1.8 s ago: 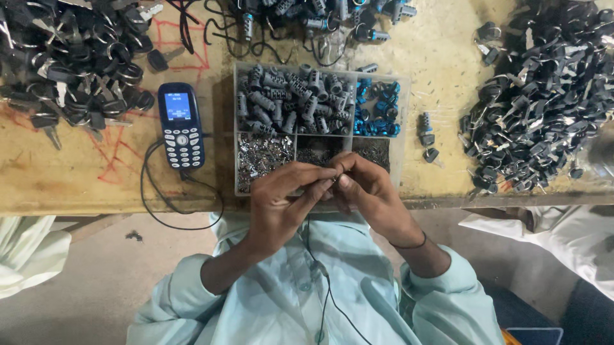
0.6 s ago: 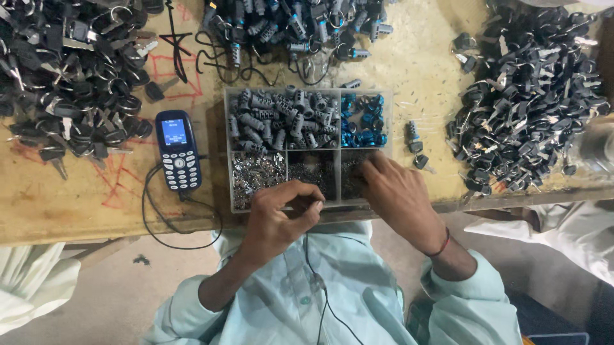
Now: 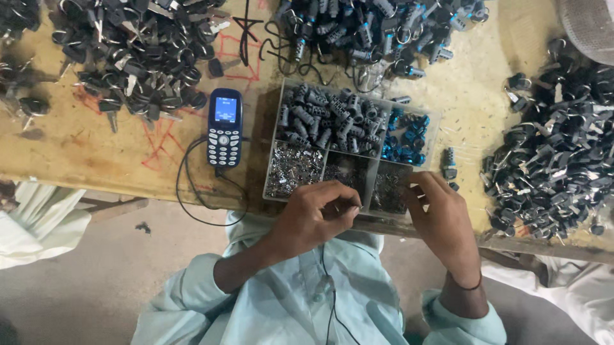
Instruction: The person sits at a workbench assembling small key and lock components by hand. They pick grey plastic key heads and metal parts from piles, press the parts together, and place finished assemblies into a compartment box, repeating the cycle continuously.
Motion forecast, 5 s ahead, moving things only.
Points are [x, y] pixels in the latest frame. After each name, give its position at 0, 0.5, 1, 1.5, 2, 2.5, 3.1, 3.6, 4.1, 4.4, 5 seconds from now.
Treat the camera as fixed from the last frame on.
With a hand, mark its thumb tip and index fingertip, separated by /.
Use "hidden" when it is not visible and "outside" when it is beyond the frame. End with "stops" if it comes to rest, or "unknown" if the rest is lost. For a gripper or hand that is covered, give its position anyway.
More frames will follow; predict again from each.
grey lock cylinder: hidden hidden hidden [363, 178] [356, 203] [353, 212] [352, 214] [357, 212] [360, 208] [361, 210] [362, 213]
blue lock cap: hidden hidden hidden hidden hidden hidden hidden [412, 188] [404, 179] [372, 213] [373, 217]
left hand: [354, 213]/[355, 205] [352, 214]/[357, 209] [347, 226]/[352, 222] [346, 219]/[349, 215] [348, 214]/[343, 214] [347, 221]/[340, 221] [352, 222]/[354, 211] [352, 218]/[355, 211] [358, 215]/[358, 209] [342, 227]/[363, 213] [356, 233]/[368, 211]
right hand: [397, 194]/[399, 186] [365, 217]/[369, 210] [364, 227]/[367, 213] [373, 184]/[373, 163] [374, 209]/[363, 200] [370, 215]/[361, 207] [392, 187]/[393, 170] [415, 180]/[419, 180] [409, 179]/[400, 170] [382, 221]/[377, 204] [368, 227]/[371, 209]

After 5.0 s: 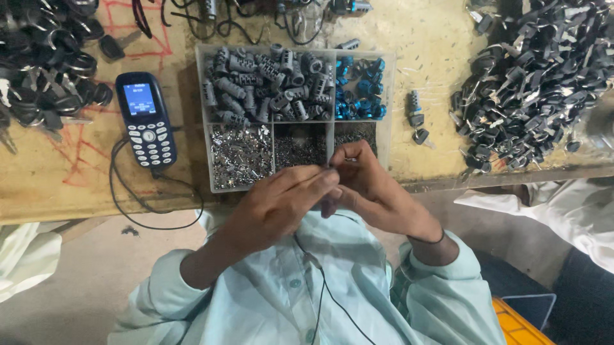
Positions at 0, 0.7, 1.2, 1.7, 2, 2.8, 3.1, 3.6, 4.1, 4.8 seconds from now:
pair of black keys on a ring with a blue-capped lock cylinder: [416, 119] [443, 147] [326, 157] hidden hidden hidden hidden hidden hidden hidden
left hand: [324, 202]/[329, 178] [328, 194]/[337, 174] [323, 191]/[327, 170] [265, 169]/[259, 162] [259, 164]/[254, 156] [301, 174]/[308, 161] [316, 184]/[320, 171] [306, 184]/[308, 177] [311, 181]/[312, 174] [317, 183]/[324, 175]
right hand: [337, 192]/[338, 172] [428, 152]/[438, 143] [325, 204]/[352, 161] [354, 153]/[366, 129] [318, 160]/[321, 150] [326, 166]/[314, 165] [331, 174]/[322, 173] [340, 169]/[345, 157] [358, 157]/[365, 148] [332, 188]/[337, 180]

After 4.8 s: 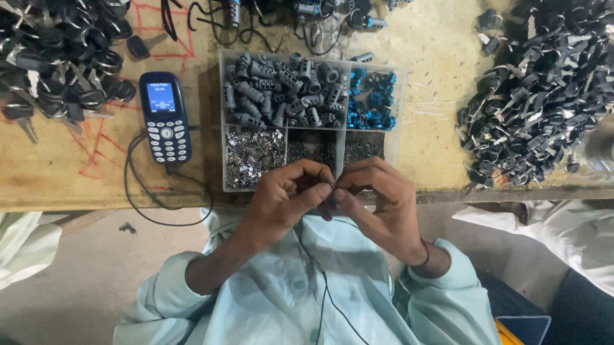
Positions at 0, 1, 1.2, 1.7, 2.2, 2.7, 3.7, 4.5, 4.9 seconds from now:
grey lock cylinder: hidden hidden [338, 139] [334, 191] [328, 192] [330, 191] [332, 199] [339, 187] [336, 190]
left hand: [324, 189]/[332, 182] [323, 196]/[328, 194] [319, 191]/[324, 187] [326, 202]/[321, 198] [323, 201]/[316, 198] [320, 194]/[316, 190] [326, 206]/[330, 195] [332, 205]/[334, 197] [327, 207]/[329, 201]
right hand: [339, 195]/[344, 188] [346, 111]/[352, 90] [343, 144]/[349, 129] [340, 195]/[338, 181] [347, 195]/[335, 187] [340, 196]/[337, 182] [387, 100]/[390, 92] [357, 196]/[351, 181] [355, 194]/[350, 185]

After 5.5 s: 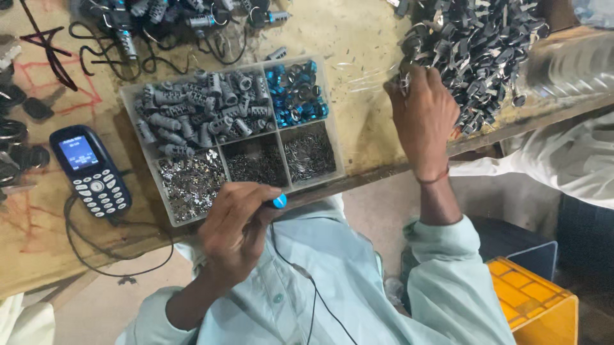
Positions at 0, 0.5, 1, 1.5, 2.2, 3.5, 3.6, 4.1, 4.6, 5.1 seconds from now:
grey lock cylinder: [270, 201] [275, 194] [278, 191] [281, 191] [281, 192] [361, 91] stops
blue lock cap: [279, 201] [286, 194] [288, 191] [291, 192] [290, 190] [357, 99] stops
pair of black keys on a ring: [405, 86] [391, 101] [365, 86] [407, 100] [300, 185] [356, 111] stops
left hand: [275, 205]/[272, 191] [282, 201]/[280, 184] [285, 200]/[282, 182] [283, 199]/[286, 180] [278, 201]/[284, 184] [222, 191]/[213, 187] [231, 193]/[225, 183] [263, 180]/[264, 170] [276, 197]/[278, 186] [272, 201]/[273, 192]
right hand: [371, 101]/[378, 86] [379, 100]/[383, 91] [385, 88]/[399, 78] [405, 91]/[397, 84] [309, 190]/[296, 163] [274, 166]/[268, 158] [275, 170]/[274, 161] [292, 180]/[289, 179] [292, 189]/[288, 191] [292, 187]/[292, 177]

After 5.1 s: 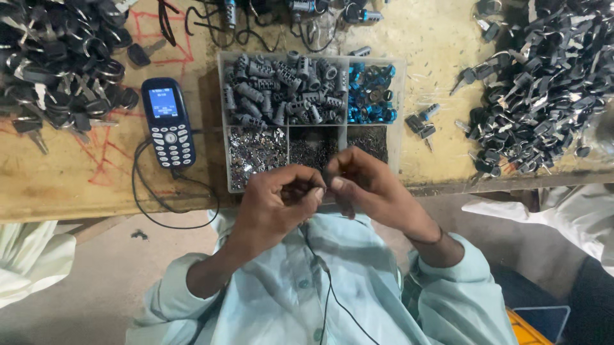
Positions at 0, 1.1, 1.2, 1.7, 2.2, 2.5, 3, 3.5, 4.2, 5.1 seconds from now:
grey lock cylinder: hidden hidden hidden hidden [350, 127] [346, 171] [332, 176] [347, 185] [209, 174] hidden
left hand: [319, 194]/[321, 186] [329, 193]/[331, 186] [332, 190]/[333, 185] [327, 205]/[331, 200] [327, 189]/[331, 187] [333, 186]/[330, 185] [332, 191]/[325, 189] [342, 197]/[340, 177] [214, 179]/[211, 175] [224, 196]/[224, 192]
right hand: [339, 186]/[341, 176] [344, 196]/[346, 190] [348, 194]/[347, 188] [337, 204]/[339, 184] [350, 127]/[361, 114] [354, 177]/[346, 156] [356, 180]/[334, 168] [345, 193]/[344, 165] [370, 170]/[370, 139] [425, 127]/[429, 118]

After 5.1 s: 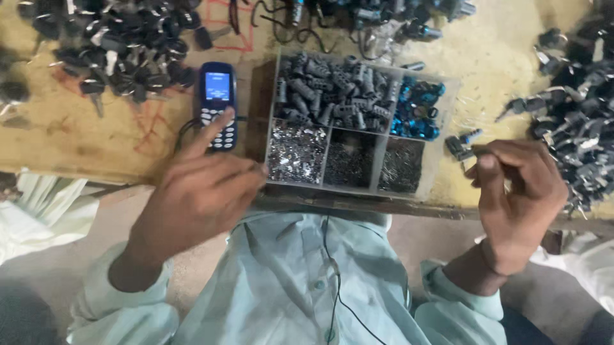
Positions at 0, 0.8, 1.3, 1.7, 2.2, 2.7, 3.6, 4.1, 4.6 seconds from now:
pair of black keys on a ring: [459, 149] [459, 149] [459, 149] [459, 149] [459, 149] [476, 185] [407, 267] hidden hidden
grey lock cylinder: hidden [366, 178] [377, 182] [375, 189] [375, 209] [373, 207] hidden hidden hidden
blue lock cap: hidden hidden [394, 185] [383, 190] [382, 214] [382, 209] hidden hidden hidden
left hand: [261, 187]/[262, 183] [350, 187]/[360, 181] [357, 199]/[367, 188] [365, 206]/[365, 201] [370, 218]/[382, 199] [369, 216]/[383, 201] [360, 233]/[340, 226] [300, 165]/[301, 161] [316, 178]/[318, 167]
right hand: [469, 153]/[474, 144] [447, 120]/[446, 106] [400, 196]/[402, 175] [390, 196]/[391, 186] [402, 199]/[409, 175] [462, 182]/[486, 176] [402, 305]/[393, 254] [361, 186]/[359, 171] [354, 180]/[358, 170]

